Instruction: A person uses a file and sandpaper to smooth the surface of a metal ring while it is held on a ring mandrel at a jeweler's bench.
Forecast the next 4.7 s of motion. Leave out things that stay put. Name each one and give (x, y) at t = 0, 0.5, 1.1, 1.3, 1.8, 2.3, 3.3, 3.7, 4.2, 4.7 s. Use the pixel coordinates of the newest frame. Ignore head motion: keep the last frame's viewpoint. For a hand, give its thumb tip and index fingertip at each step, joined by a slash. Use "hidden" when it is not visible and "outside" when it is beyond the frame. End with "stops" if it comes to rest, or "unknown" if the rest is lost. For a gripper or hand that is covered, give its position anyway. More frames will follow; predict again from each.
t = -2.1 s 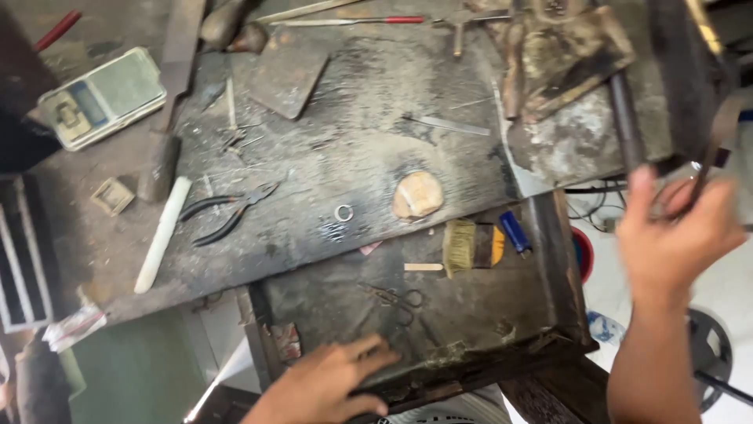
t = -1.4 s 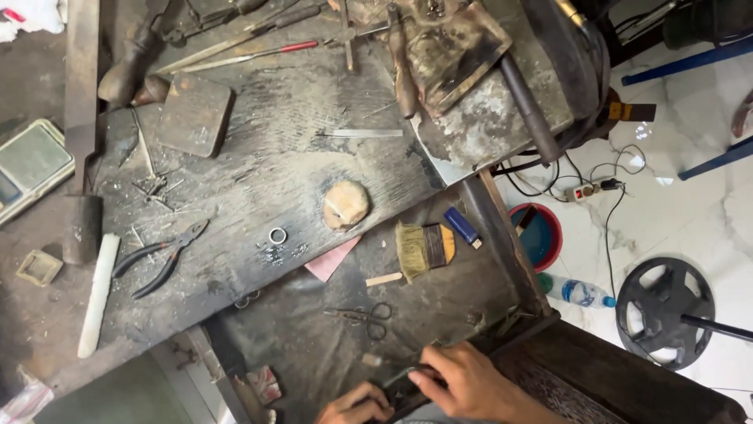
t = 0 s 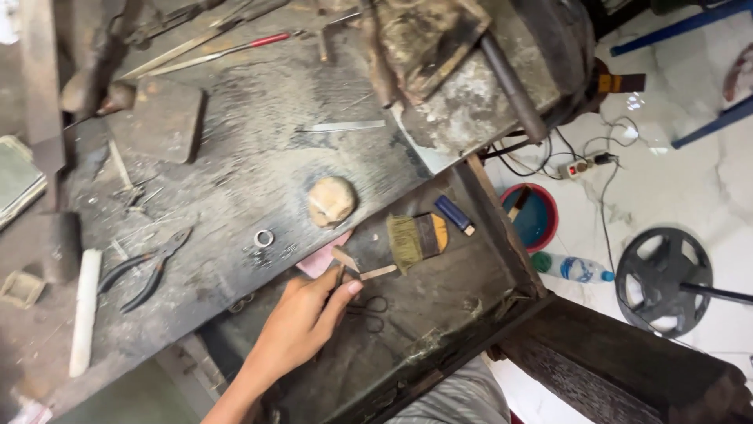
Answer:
small thin-handled jeweler's hammer: (335, 289) (271, 271) (171, 256) (162, 265) (180, 284) (355, 246) (319, 258) (324, 260) (336, 255) (330, 254)
large black-handled hammer: hidden (698, 311) (234, 140) (215, 150) (201, 178) stops
silver metal ring: (264, 238) (264, 238) (264, 238) (264, 238) (264, 238) (264, 238) (286, 248) stops
left hand: (356, 286)/(343, 307) (290, 270)/(277, 256) (186, 260)/(175, 237) (171, 269)/(164, 250) (189, 295)/(186, 285) (186, 271)/(160, 253) (272, 267)/(253, 254) stops

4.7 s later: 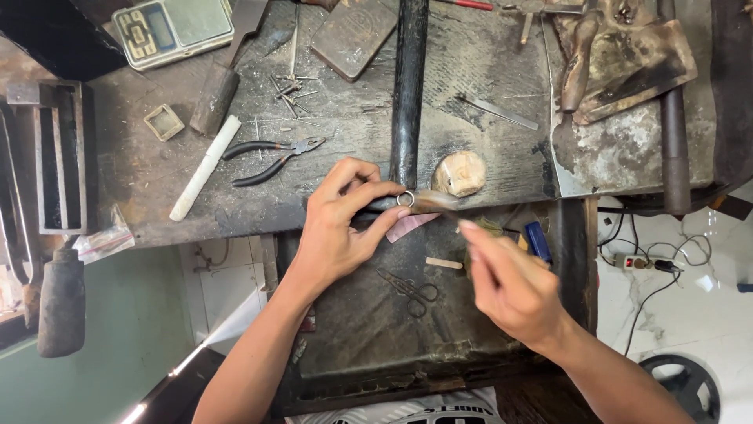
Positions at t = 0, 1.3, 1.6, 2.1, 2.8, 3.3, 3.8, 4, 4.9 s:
small thin-handled jeweler's hammer: (464, 224) (451, 226) (468, 224) (452, 223) (454, 221) (477, 223) (453, 221) (479, 221) (455, 220)
right hand: (475, 244)/(453, 230) (477, 246)/(455, 237) (486, 243)/(469, 236) (482, 244)/(464, 237) (481, 241)/(464, 234) (487, 242)/(470, 233) (479, 239)/(457, 232) (488, 242)/(472, 236) (483, 239)/(462, 234)

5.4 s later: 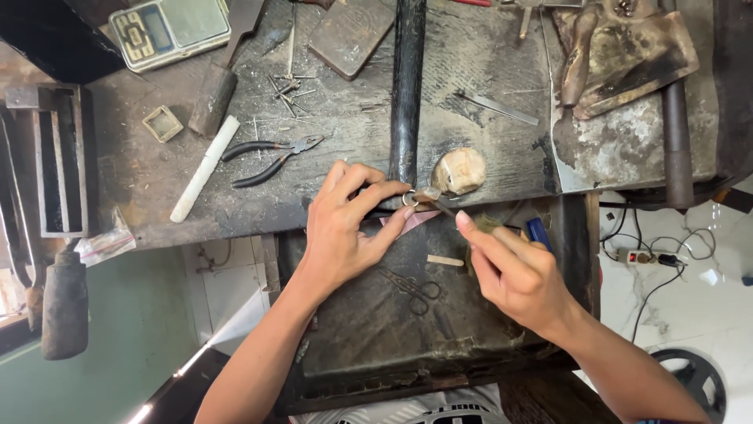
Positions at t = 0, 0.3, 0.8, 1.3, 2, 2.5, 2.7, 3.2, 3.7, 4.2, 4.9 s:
small thin-handled jeweler's hammer: (455, 217) (464, 213) (479, 214) (485, 214) (455, 215) (457, 213) (473, 214) (455, 215) (461, 215) (471, 213) (472, 215)
right hand: (482, 234)/(462, 229) (483, 232)/(465, 226) (486, 235)/(468, 230) (492, 238)/(479, 232) (486, 237)/(461, 230) (484, 235)/(463, 231) (485, 233)/(464, 226) stops

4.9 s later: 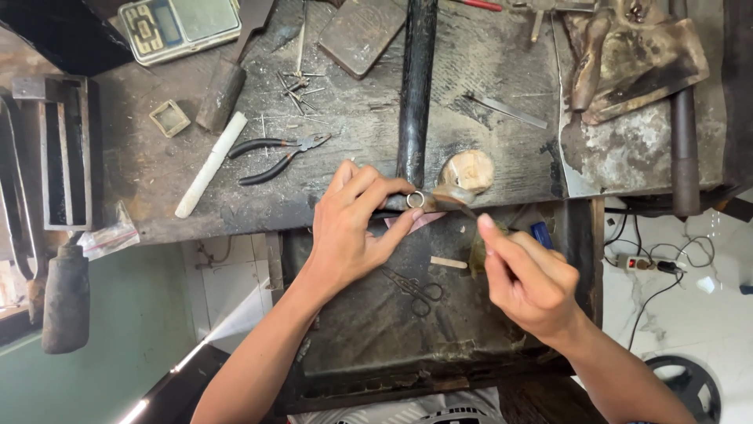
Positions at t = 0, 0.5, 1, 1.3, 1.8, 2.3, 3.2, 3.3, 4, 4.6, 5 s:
small thin-handled jeweler's hammer: (479, 218) (460, 216) (460, 216) (458, 218) (480, 215) (477, 217) (461, 216) (471, 214) (457, 216) (458, 216) (463, 216)

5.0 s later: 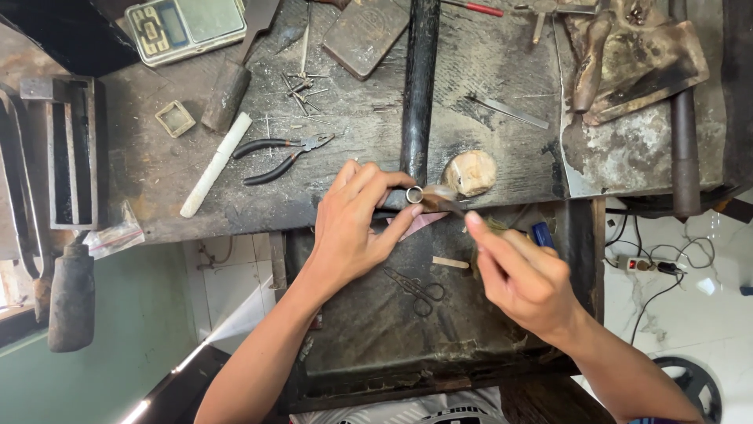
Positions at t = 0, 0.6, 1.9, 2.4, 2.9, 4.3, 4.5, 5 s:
right hand: (481, 237)/(459, 226) (486, 236)/(463, 229) (488, 231)/(467, 227) (488, 233)/(466, 224) (487, 232)/(467, 228) (494, 233)/(476, 228) (488, 235)/(470, 230) (488, 234)/(467, 229)

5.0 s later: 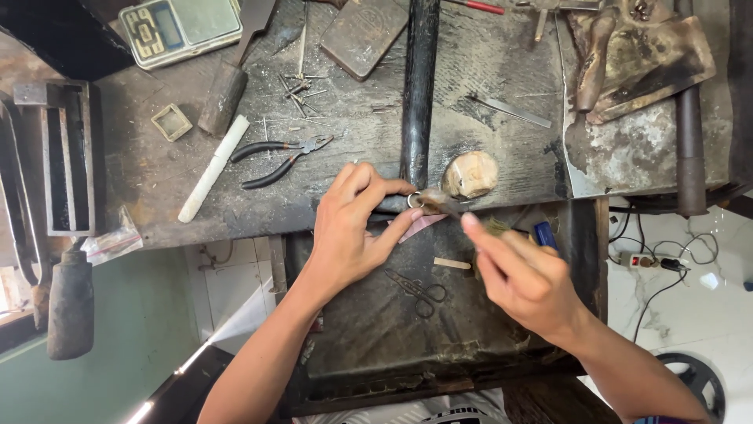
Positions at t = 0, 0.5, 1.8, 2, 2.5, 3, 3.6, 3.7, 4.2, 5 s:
small thin-handled jeweler's hammer: (462, 218) (459, 219) (468, 218) (476, 216) (461, 216) (473, 216) (464, 217) (476, 218) (515, 193) (505, 151)
silver metal ring: (415, 200) (415, 199) (415, 199) (412, 199) (413, 199) (412, 199) (415, 203) (415, 203) (415, 202) (394, 193)
left hand: (418, 210)/(413, 191) (415, 210)/(416, 189) (415, 209)/(410, 189) (414, 208)/(412, 189) (411, 208)/(415, 189) (419, 217)/(415, 184) (416, 213)/(419, 194) (415, 213)/(418, 194) (414, 208)/(419, 190) (393, 203)/(389, 183)
right hand: (490, 237)/(469, 232) (483, 234)/(464, 231) (482, 235)/(462, 230) (483, 237)/(466, 233) (485, 232)/(469, 228) (491, 232)/(472, 225) (490, 236)/(472, 230) (495, 234)/(477, 226) (519, 210)/(514, 194) (435, 225)/(426, 210)

